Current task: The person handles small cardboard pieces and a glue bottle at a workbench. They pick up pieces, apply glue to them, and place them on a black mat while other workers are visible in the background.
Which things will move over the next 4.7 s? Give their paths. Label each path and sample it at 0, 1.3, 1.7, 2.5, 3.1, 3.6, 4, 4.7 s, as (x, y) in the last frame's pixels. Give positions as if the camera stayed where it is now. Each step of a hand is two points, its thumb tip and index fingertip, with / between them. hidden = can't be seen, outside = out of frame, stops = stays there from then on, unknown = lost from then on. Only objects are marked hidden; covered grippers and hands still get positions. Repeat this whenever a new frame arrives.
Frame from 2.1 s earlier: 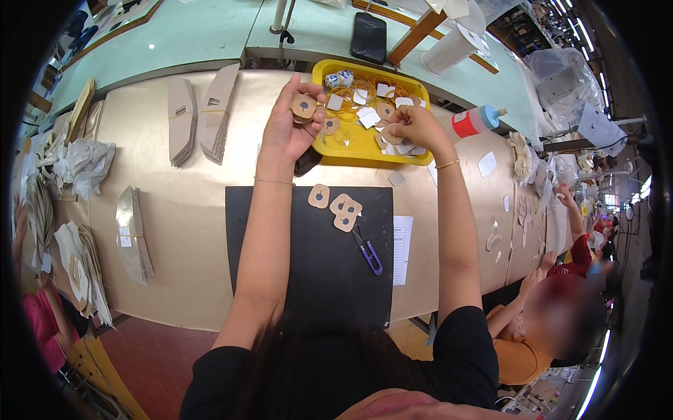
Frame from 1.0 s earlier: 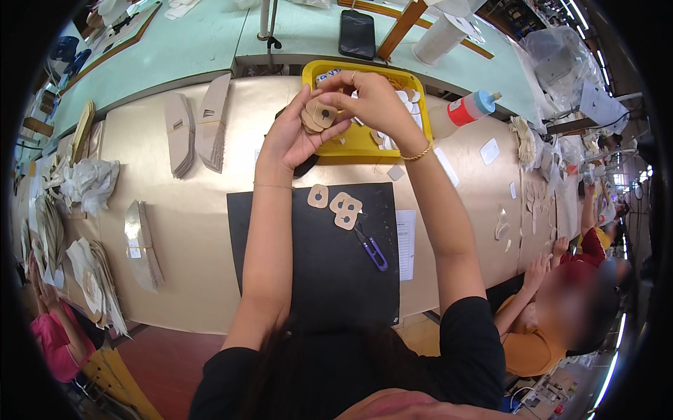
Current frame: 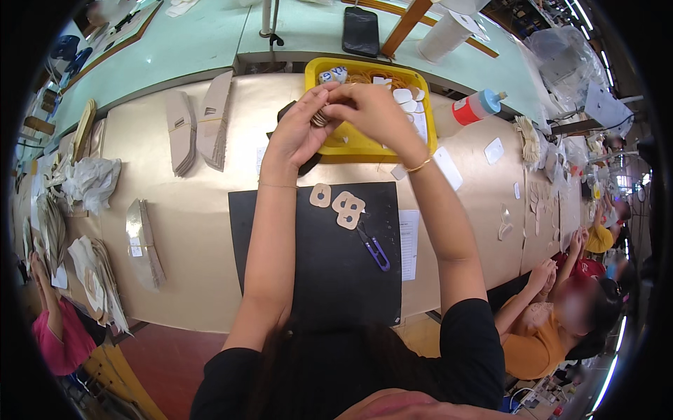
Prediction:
stack of small tan cardboard pieces: (320, 117) (305, 106) (303, 106) (316, 108) (311, 107) (318, 110) (309, 106) (306, 104)
small white-backed cardboard piece: hidden hidden hidden hidden (366, 126) (322, 103) hidden hidden
left hand: (319, 89)/(335, 85) (296, 84)/(317, 79) (294, 84)/(314, 80) (308, 86)/(323, 81) (309, 86)/(321, 81) (315, 86)/(331, 84) (299, 83)/(319, 80) (302, 90)/(315, 79)
right hand: (336, 105)/(333, 97) (366, 103)/(371, 86) (362, 127)/(371, 112) (329, 106)/(333, 94) (369, 127)/(372, 115) (341, 102)/(340, 91) (378, 99)/(380, 86) (497, 118)/(458, 91)

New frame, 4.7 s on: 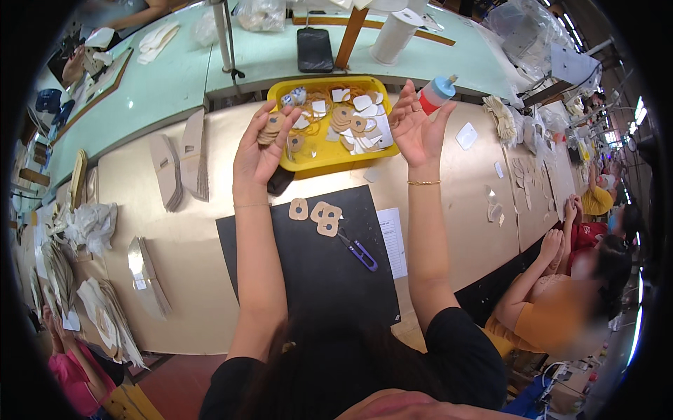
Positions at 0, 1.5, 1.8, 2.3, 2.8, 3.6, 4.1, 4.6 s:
stack of small tan cardboard pieces: (271, 128) (317, 262) (317, 259) (315, 259) (316, 255) (322, 248) (323, 246) (322, 242)
glue bottle with red band and blue cap: (431, 99) (429, 218) (440, 221) (433, 199) (423, 196) (426, 186) stops
left hand: (266, 116)/(275, 104) (322, 255)/(326, 240) (323, 253)/(328, 242) (321, 253)/(325, 241) (327, 251)/(331, 242) (332, 246)/(337, 238) stops
right hand: (455, 102)/(411, 85) (393, 238)/(411, 215) (408, 230)/(423, 217) (407, 205)/(415, 196) (393, 202)/(399, 191) (397, 194)/(398, 186) (401, 189)/(403, 181) (401, 188)/(404, 180)

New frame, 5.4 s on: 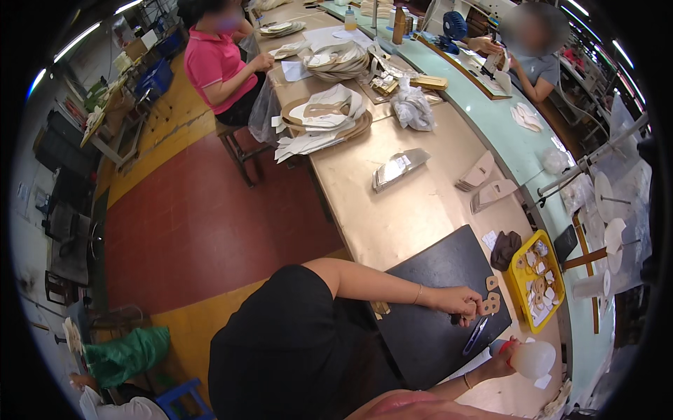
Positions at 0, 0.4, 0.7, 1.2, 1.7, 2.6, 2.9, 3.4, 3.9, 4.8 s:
glue bottle with red band and blue cap: (525, 356) (514, 331) (516, 334) (517, 335) (516, 336) (519, 359) stops
left hand: (474, 311)/(478, 313) (466, 300)/(468, 298) (468, 299)/(469, 298) (467, 301)/(469, 299) (467, 301)/(468, 300) (472, 314)/(475, 316) stops
right hand: (517, 339)/(521, 338) (497, 323)/(514, 329) (504, 325)/(524, 337) (504, 325)/(524, 338) (503, 325)/(523, 337) (511, 341)/(516, 342) stops

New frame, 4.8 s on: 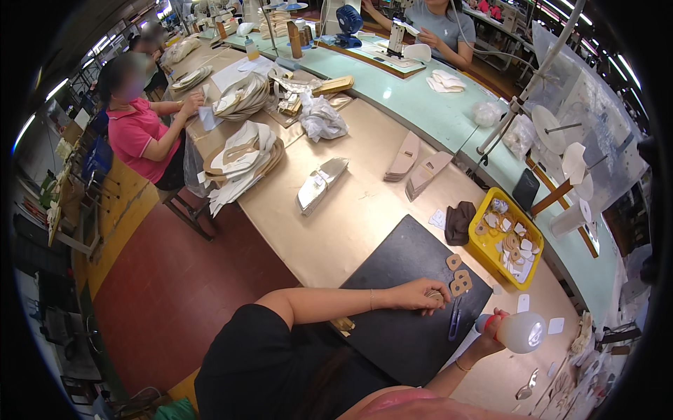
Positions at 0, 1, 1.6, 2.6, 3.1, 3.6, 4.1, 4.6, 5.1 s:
left hand: (440, 305)/(447, 303) (444, 307)/(441, 304) (443, 297)/(442, 294) (441, 284)/(444, 284) (437, 292)/(440, 287) (437, 301)/(441, 290) (436, 299)/(446, 290) (437, 291)/(441, 293) (437, 288)/(441, 294)

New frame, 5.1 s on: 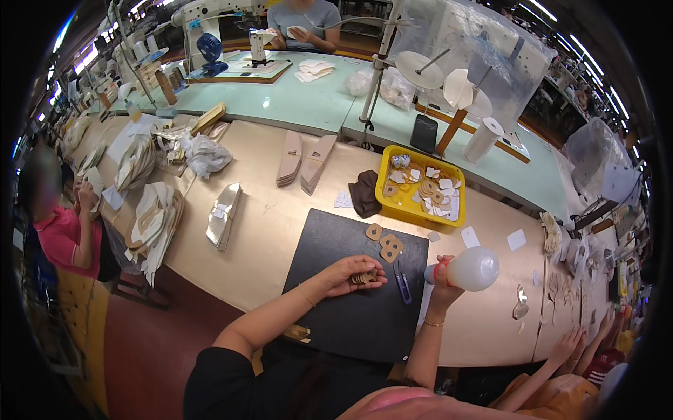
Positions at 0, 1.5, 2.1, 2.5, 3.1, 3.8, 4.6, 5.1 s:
glue bottle with red band and blue cap: (465, 271) (464, 270) (462, 270) (461, 270) (457, 268) (445, 262) stops
left hand: (370, 262)/(378, 266) (373, 271)/(381, 268) (373, 274)/(377, 268) (371, 270)/(376, 266) (362, 268)/(366, 264) (360, 258)/(362, 261) (366, 270)/(368, 264) (365, 264)/(367, 265)
right hand: (441, 262)/(450, 258) (438, 263)/(448, 258) (434, 264)/(448, 257) (434, 264)/(445, 259) (426, 264)/(438, 259) (420, 264)/(446, 251) stops

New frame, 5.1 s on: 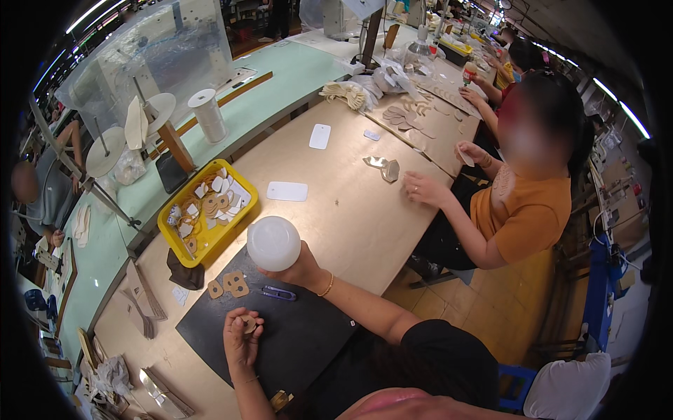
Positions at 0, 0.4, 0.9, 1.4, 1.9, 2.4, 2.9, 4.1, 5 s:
right hand: (261, 271)/(263, 235) (261, 271)/(265, 233) (262, 271)/(265, 234) (262, 270)/(265, 235) (261, 270)/(263, 243) (260, 270)/(263, 247) (262, 267)/(263, 242) (263, 270)/(264, 250) unknown

